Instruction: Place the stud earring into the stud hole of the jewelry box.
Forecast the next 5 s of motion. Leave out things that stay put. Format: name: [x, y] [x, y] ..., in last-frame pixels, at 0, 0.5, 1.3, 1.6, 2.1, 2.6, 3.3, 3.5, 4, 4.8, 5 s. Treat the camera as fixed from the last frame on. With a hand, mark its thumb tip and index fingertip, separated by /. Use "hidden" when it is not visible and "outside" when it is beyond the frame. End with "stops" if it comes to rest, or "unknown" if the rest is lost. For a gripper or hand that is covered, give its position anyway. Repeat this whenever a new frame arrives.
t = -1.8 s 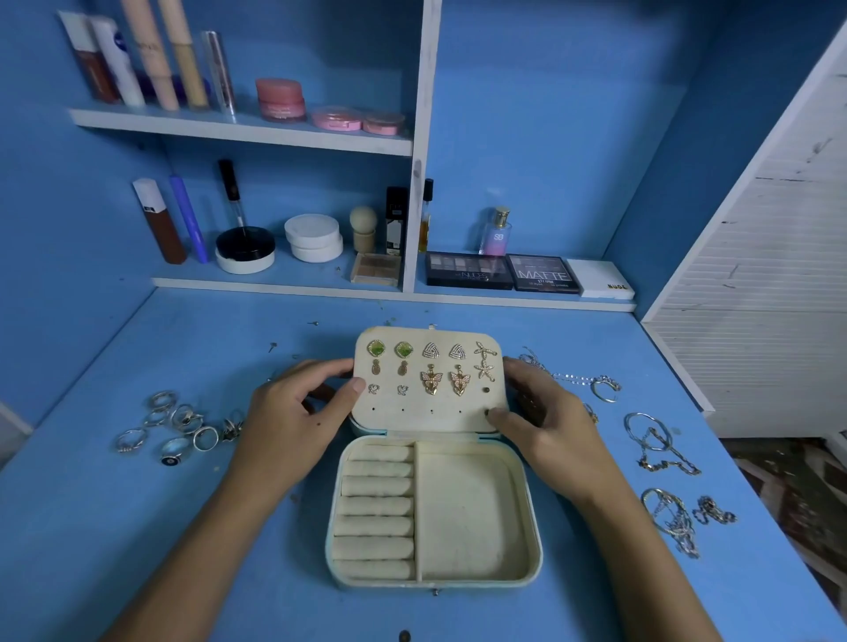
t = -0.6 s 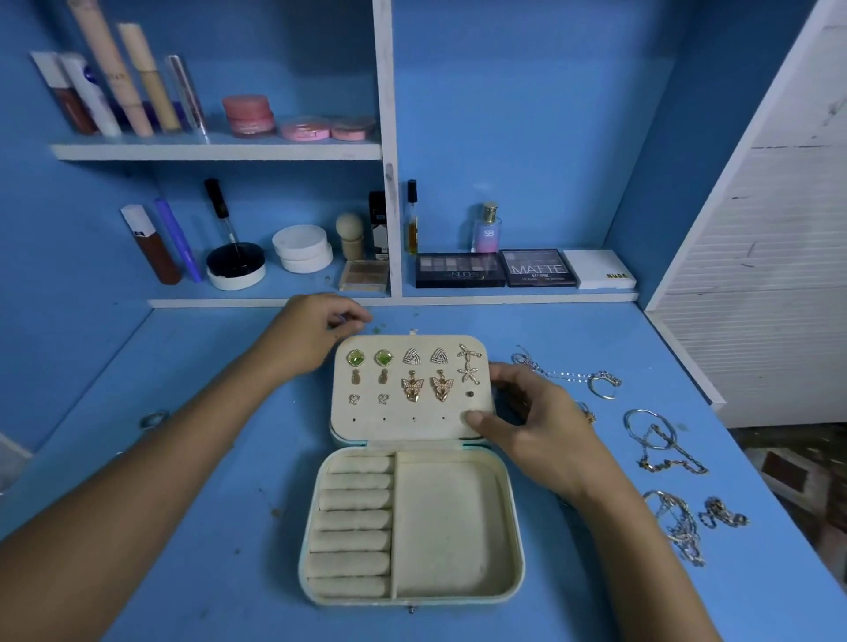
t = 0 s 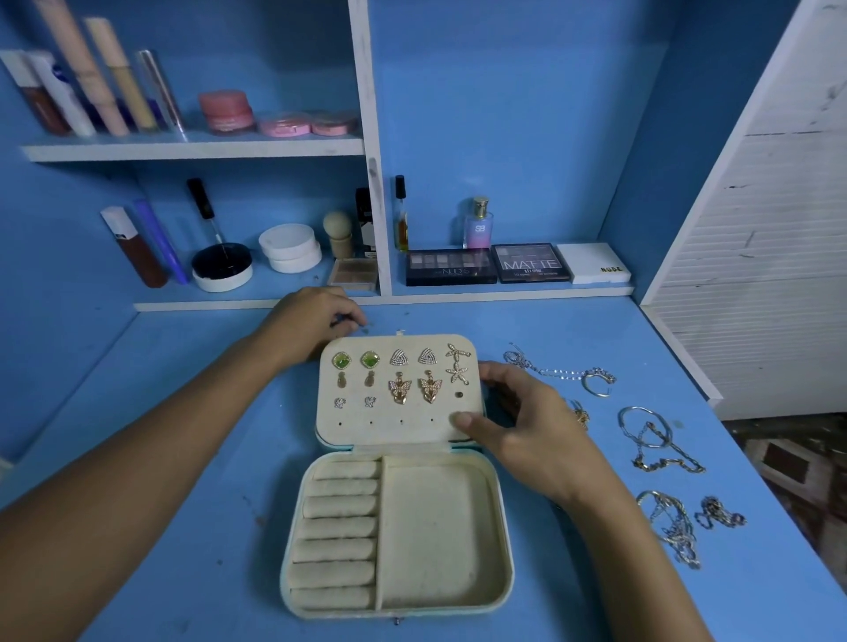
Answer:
cream earring panel of the jewelry box: [400, 389] [400, 389] [393, 425] [396, 471] [396, 479] [393, 479] [395, 477] [395, 477] [394, 477] [397, 471] [398, 457]
tiny earring back: [364, 328] hidden hidden hidden [459, 421] [470, 442] [472, 451] [470, 452] [471, 455] [469, 453] hidden
left hand: [354, 326]/[365, 326] [353, 321]/[353, 325] [332, 313]/[333, 308] [372, 338]/[381, 336] [458, 414]/[461, 416] [470, 432]/[476, 435] [475, 440]/[480, 442] [473, 435]/[474, 440] [467, 436]/[472, 442] [466, 438]/[472, 442] [441, 389]/[450, 397]
right hand: [453, 415]/[464, 373] [456, 416]/[464, 374] [464, 442]/[490, 411] [485, 456]/[492, 450] [477, 458]/[494, 458] [478, 458]/[494, 460] [476, 461]/[497, 461] [473, 459]/[497, 462] stops

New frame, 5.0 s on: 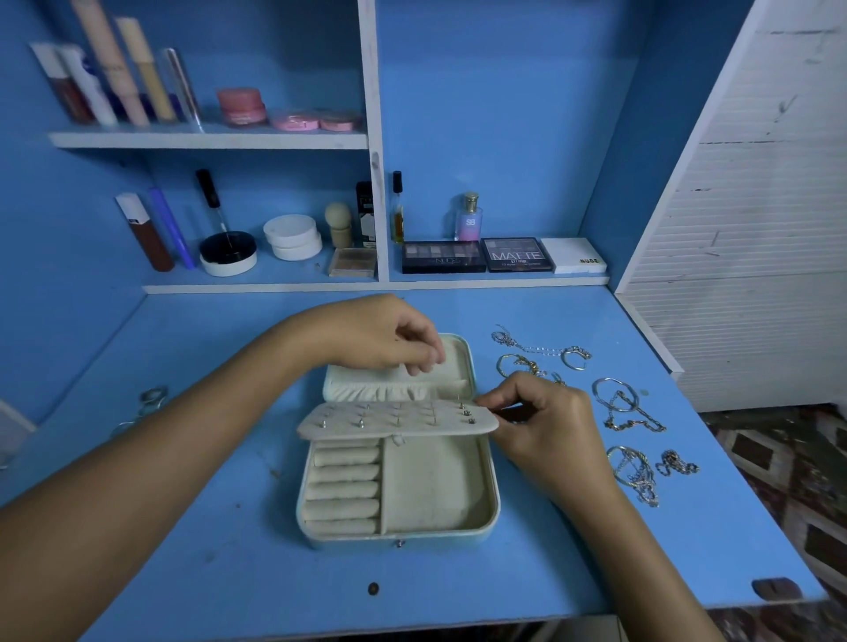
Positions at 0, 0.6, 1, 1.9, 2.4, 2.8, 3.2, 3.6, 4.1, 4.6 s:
cream earring panel of the jewelry box: [397, 418] [402, 353] [400, 359] stops
small silver stud earring: [255, 340] [255, 340] [255, 340] [255, 340] [255, 340] [255, 340] [255, 340] [259, 333] [342, 274] [439, 315]
left hand: [436, 357]/[444, 364] [305, 297]/[326, 318] [320, 341]/[316, 375] [334, 362]/[338, 357] [328, 359]/[338, 358] stops
right hand: [467, 413]/[484, 416] [455, 387]/[472, 370] [454, 382]/[463, 374] [475, 337]/[467, 348] [337, 291]/[331, 288] [274, 321]/[266, 320] [260, 338]/[246, 329] [263, 326]/[259, 330] [354, 279]/[349, 280] [449, 320]/[437, 311]

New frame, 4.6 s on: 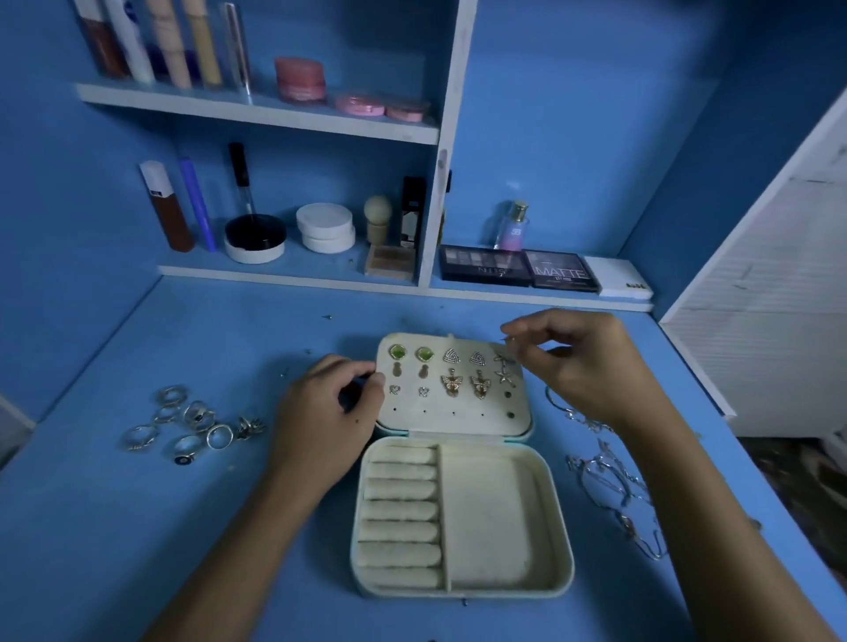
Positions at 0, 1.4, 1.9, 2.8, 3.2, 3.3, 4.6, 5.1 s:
small silver stud earring: [506, 339] [487, 413] [486, 413] hidden hidden hidden hidden hidden
left hand: [378, 374]/[381, 372] [374, 373]/[382, 367] [373, 374]/[381, 366] [371, 370]/[381, 365] [377, 305]/[388, 303] [391, 304]/[399, 303] [392, 265]/[399, 275] [357, 275]/[371, 275]
right hand: [514, 344]/[506, 335] [494, 417]/[489, 420] [508, 396]/[498, 371] [483, 411]/[505, 348] [481, 410]/[505, 347] [481, 412]/[506, 347] [482, 413]/[509, 343] [488, 418]/[548, 344]

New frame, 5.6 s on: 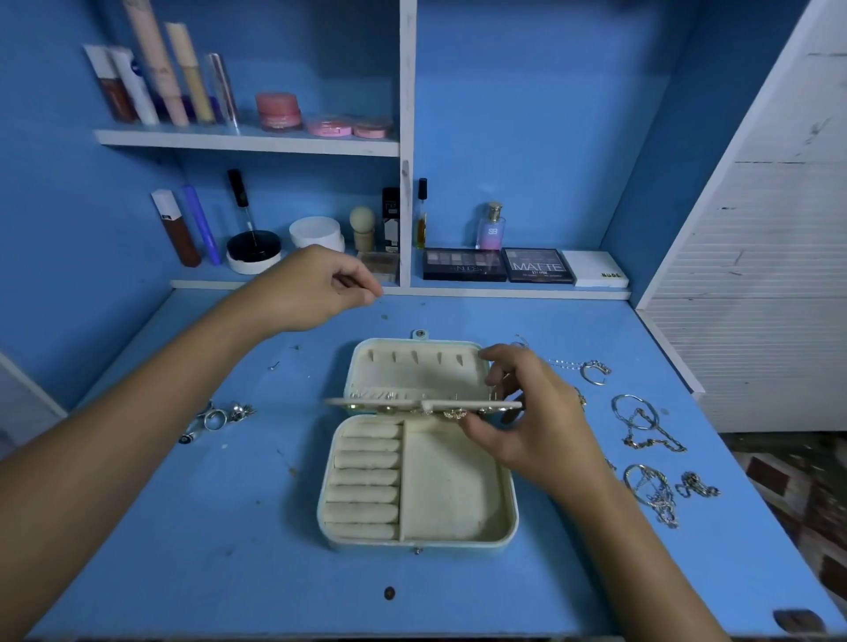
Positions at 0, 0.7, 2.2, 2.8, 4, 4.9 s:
cream earring panel of the jewelry box: [422, 404] [422, 422] [418, 432] [420, 399] [418, 360] [416, 360]
tiny earring back: [380, 295] [443, 360] [454, 400] hidden hidden hidden
left hand: [376, 296]/[381, 294] [438, 361]/[449, 360] [454, 401]/[469, 398] [385, 301]/[398, 295] [343, 317]/[350, 303] [343, 318]/[348, 304]
right hand: [460, 416]/[479, 359] [459, 422]/[467, 407] [479, 428]/[476, 425] [454, 412]/[477, 400] [448, 420]/[447, 416] [458, 441]/[440, 444]

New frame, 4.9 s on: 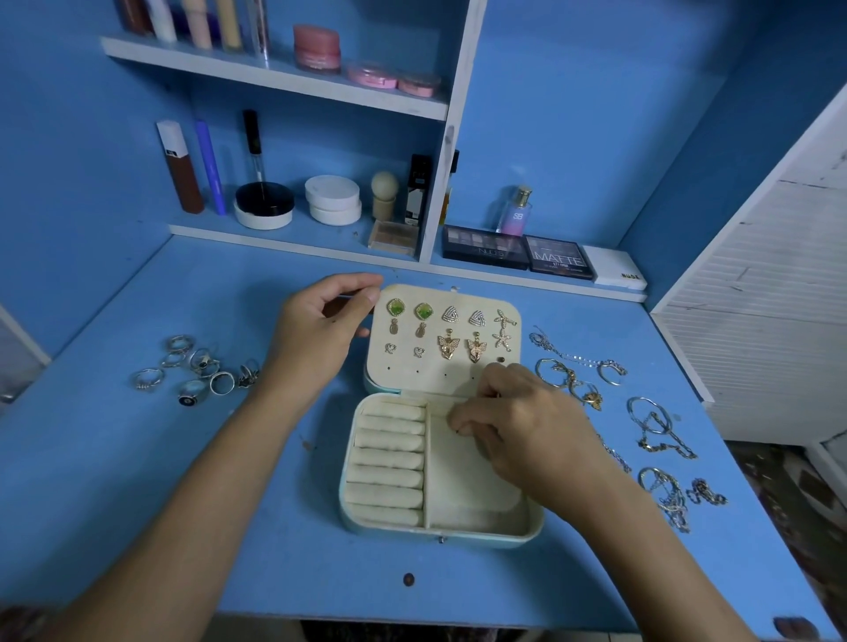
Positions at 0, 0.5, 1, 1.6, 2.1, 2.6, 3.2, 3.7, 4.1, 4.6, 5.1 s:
cream earring panel of the jewelry box: [446, 342] [446, 341] [446, 341] [446, 340] [446, 342] [448, 341] [451, 342] [459, 377] [456, 415] [444, 415] [448, 421]
tiny earring back: hidden hidden hidden hidden hidden hidden hidden hidden hidden [405, 354] [480, 367]
left hand: [372, 289]/[382, 275] [373, 288]/[382, 274] [372, 288]/[381, 274] [371, 287]/[379, 274] [371, 287]/[381, 275] [369, 289]/[381, 274] [369, 296]/[381, 280] [360, 362]/[380, 344] [362, 428]/[361, 404] [399, 368]/[409, 352] [480, 367]/[500, 348]
right hand: [478, 428]/[462, 430] [494, 384]/[490, 377] [489, 391]/[474, 379] [477, 383]/[478, 368] [482, 390]/[529, 329] [475, 387]/[500, 337] [476, 383]/[501, 338] [476, 394]/[499, 355] [493, 421]/[492, 384] [491, 425]/[494, 386] [505, 422]/[493, 387]

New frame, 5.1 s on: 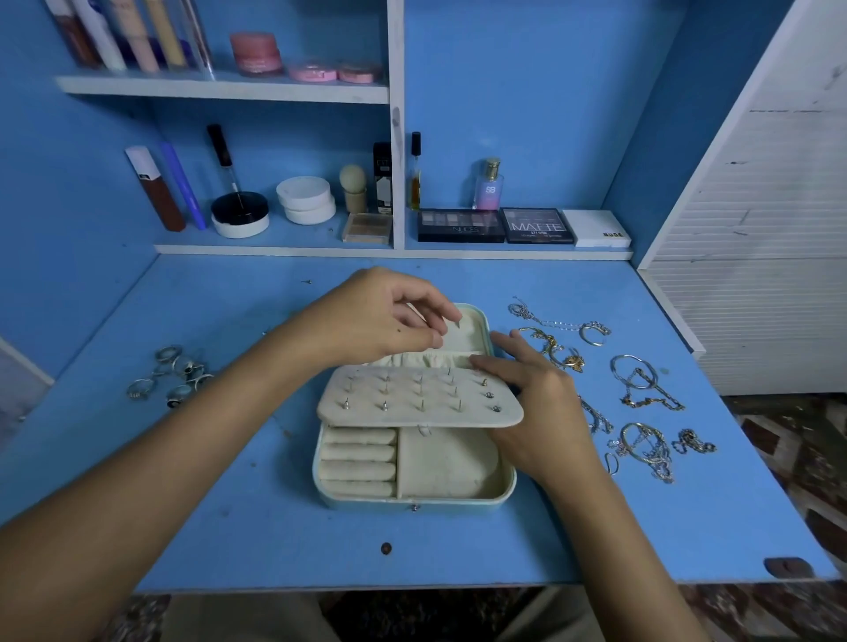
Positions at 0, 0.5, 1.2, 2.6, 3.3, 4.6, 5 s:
cream earring panel of the jewelry box: [420, 397] [419, 392] [418, 395] [416, 392] [416, 393] [418, 324] [414, 321]
tiny earring back: [442, 340] [452, 356] [456, 364] [450, 370] [449, 375] hidden hidden
left hand: [442, 340]/[458, 319] [452, 358]/[468, 349] [455, 365]/[474, 358] [448, 366]/[450, 368] [443, 372]/[450, 372] [326, 296]/[346, 306] [331, 305]/[341, 323]
right hand: [470, 391]/[466, 360] [461, 395]/[459, 364] [465, 392]/[456, 364] [463, 396]/[460, 364] [466, 398]/[464, 367] [449, 360]/[483, 291] [449, 324]/[456, 303]

